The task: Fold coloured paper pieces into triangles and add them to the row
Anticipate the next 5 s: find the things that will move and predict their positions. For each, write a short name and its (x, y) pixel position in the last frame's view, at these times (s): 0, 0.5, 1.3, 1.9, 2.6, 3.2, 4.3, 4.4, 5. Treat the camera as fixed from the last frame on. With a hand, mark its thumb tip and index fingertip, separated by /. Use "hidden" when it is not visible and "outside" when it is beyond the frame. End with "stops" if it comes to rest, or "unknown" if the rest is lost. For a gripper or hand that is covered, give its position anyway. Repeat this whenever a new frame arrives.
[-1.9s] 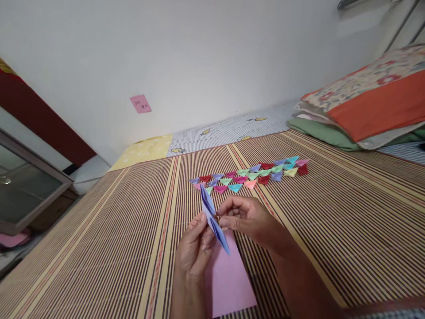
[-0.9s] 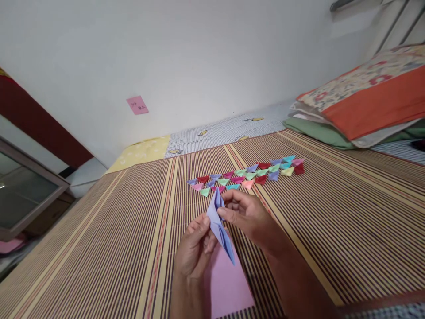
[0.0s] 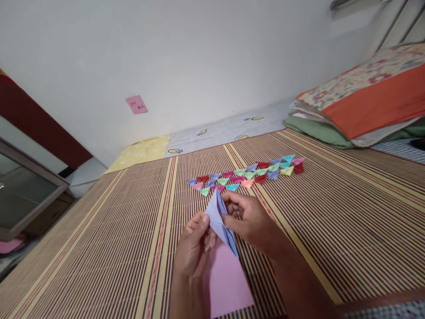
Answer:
lavender folded paper: (220, 222) (215, 222) (209, 255) hidden hidden hidden hidden hidden hidden
left hand: (210, 214)/(210, 226) (202, 208)/(211, 213) (202, 240)/(201, 237) unknown
right hand: (219, 217)/(215, 213) (221, 209)/(211, 214) (231, 249)/(224, 245) unknown

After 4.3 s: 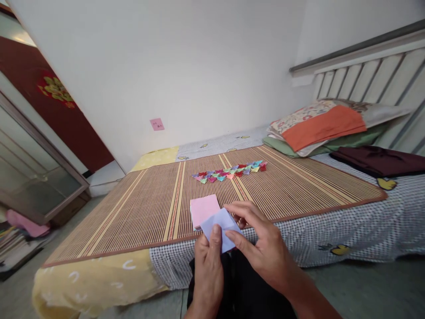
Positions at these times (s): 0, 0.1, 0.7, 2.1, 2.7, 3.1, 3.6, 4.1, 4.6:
lavender folded paper: (221, 229) (222, 231) (223, 230) (223, 232) (222, 233) (222, 235) (221, 236) (221, 238) (219, 240)
left hand: (223, 223)/(233, 228) (224, 224)/(234, 231) (226, 228)/(236, 234) (220, 223)/(217, 217) (217, 223)/(217, 219) (215, 225)/(212, 220) (214, 225)/(214, 223) (215, 226)/(214, 224) (216, 228)/(212, 228)
right hand: (230, 228)/(224, 209) (233, 227)/(227, 213) (238, 226)/(228, 219) (237, 230)/(240, 241) (237, 232)/(239, 242) (236, 231)/(241, 242) (235, 232)/(239, 244) (236, 234)/(237, 244) (233, 234)/(231, 244)

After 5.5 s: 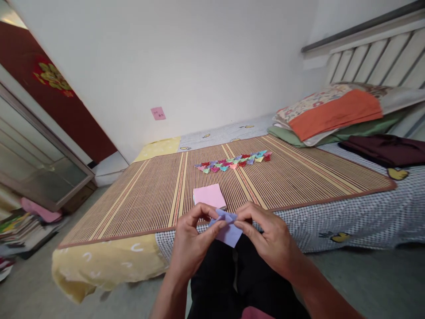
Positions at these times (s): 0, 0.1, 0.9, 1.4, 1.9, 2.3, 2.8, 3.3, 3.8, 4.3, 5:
lavender folded paper: (226, 228) (227, 228) (224, 230) (223, 230) (224, 225) (227, 230) (227, 232) (228, 223) (227, 230) (232, 237) (239, 227)
left hand: (225, 220)/(219, 223) (223, 218)/(221, 222) (215, 213)/(212, 220) (213, 213)/(207, 220) (212, 210)/(206, 207) (218, 212)/(212, 205) (221, 213)/(220, 220) (218, 211)/(220, 212) (224, 215)/(219, 225) (231, 219)/(230, 230) (235, 218)/(229, 234)
right hand: (238, 219)/(239, 228) (238, 221)/(238, 229) (235, 221)/(241, 230) (234, 222)/(237, 218) (237, 217)/(235, 205) (231, 222)/(232, 228) (230, 222)/(234, 232) (234, 215)/(237, 224) (231, 219)/(231, 218) (230, 215)/(228, 221) (241, 203)/(240, 210)

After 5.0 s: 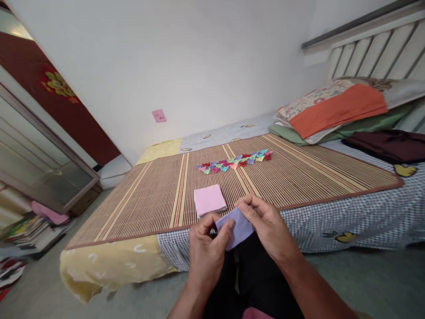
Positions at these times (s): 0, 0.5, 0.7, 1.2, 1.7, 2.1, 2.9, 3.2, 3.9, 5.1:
lavender folded paper: (236, 228) (238, 233) (238, 233) (239, 231) (235, 227) (233, 226) (224, 225) (227, 226) (227, 229) (232, 236)
left hand: (232, 219)/(226, 235) (238, 222)/(232, 230) (235, 220)/(229, 233) (232, 220)/(231, 235) (228, 217)/(223, 232) (230, 220)/(232, 220) (220, 208)/(227, 215) (222, 209)/(231, 218) (230, 221)/(228, 227) (243, 232)/(234, 238)
right hand: (237, 203)/(237, 211) (238, 205)/(242, 221) (237, 205)/(241, 220) (237, 209)/(238, 219) (236, 213)/(241, 223) (232, 211)/(241, 221) (233, 226)/(228, 227) (236, 218)/(235, 226) (237, 219)/(240, 226) (238, 219)/(242, 229)

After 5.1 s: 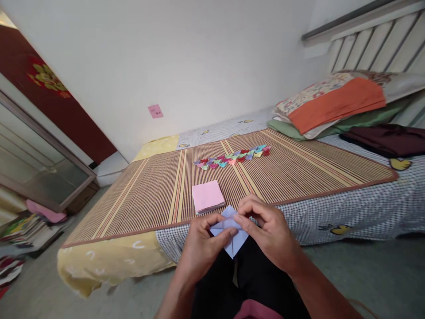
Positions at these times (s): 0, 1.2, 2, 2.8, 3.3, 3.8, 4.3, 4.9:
lavender folded paper: (230, 231) (232, 235) (233, 237) (234, 235) (234, 238) (227, 228) (224, 225) (223, 224)
left hand: (242, 227)/(233, 233) (239, 230)/(230, 234) (238, 228)/(230, 236) (237, 222)/(233, 233) (238, 224)/(232, 235) (228, 218)/(222, 228) (225, 215)/(219, 224) (224, 213)/(218, 223)
right hand: (236, 215)/(241, 224) (238, 219)/(245, 231) (237, 218)/(244, 229) (238, 214)/(242, 225) (237, 215)/(236, 216) (231, 218)/(234, 230) (232, 217)/(230, 227) (236, 215)/(234, 224)

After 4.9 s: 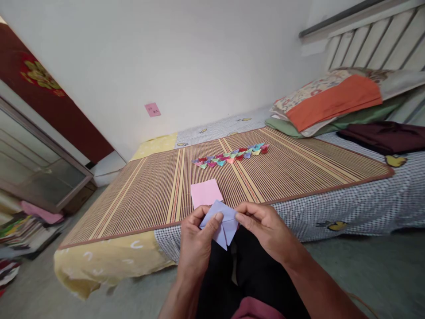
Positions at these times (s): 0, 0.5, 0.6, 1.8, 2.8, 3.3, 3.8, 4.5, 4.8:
lavender folded paper: (221, 223) (224, 223) (224, 224) (234, 225) (232, 234) (226, 227) (222, 224) (222, 217) (225, 211)
left hand: (222, 212)/(216, 222) (225, 213)/(219, 223) (224, 214)/(219, 225) (222, 220)/(218, 232) (237, 231)/(230, 236) (231, 223)/(229, 222) (226, 218)/(225, 214) (222, 215)/(221, 214) (224, 212)/(226, 207)
right hand: (234, 214)/(232, 223) (231, 215)/(233, 225) (231, 215)/(234, 226) (238, 203)/(239, 212) (232, 211)/(241, 228) (229, 216)/(237, 227) (242, 200)/(245, 212) (240, 207)/(234, 206) (230, 213)/(241, 225)

